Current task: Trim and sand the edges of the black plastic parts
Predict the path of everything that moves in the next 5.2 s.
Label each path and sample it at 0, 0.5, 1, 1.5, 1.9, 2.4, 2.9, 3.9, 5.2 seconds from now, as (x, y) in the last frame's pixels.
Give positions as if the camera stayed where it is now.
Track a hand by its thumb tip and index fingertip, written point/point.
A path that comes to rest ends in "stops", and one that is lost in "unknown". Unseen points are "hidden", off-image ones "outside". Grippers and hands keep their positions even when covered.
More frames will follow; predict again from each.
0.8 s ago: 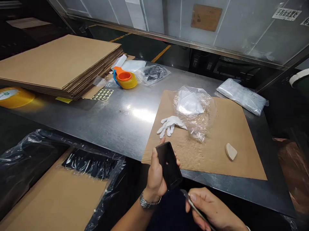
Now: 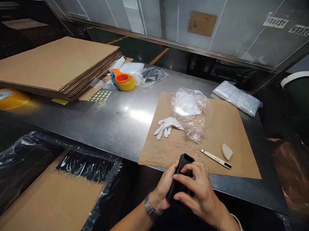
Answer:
black plastic part: (180, 178) (180, 194) (181, 193) (179, 186) (179, 183) (184, 156) stops
small clear plastic bag: hidden hidden hidden hidden hidden hidden hidden (200, 116) (190, 131)
left hand: (180, 161)/(188, 171) (180, 170)/(194, 197) (182, 168)/(192, 180) (178, 163)/(190, 171) (180, 160)/(190, 170) (185, 145)/(184, 141) (182, 141)/(180, 133) (199, 118)/(207, 113) (184, 137)/(186, 134)
right hand: (177, 195)/(175, 178) (192, 168)/(187, 168) (194, 173)/(189, 168) (190, 176)/(189, 159) (190, 165)/(187, 169) (195, 113)/(196, 112) unknown

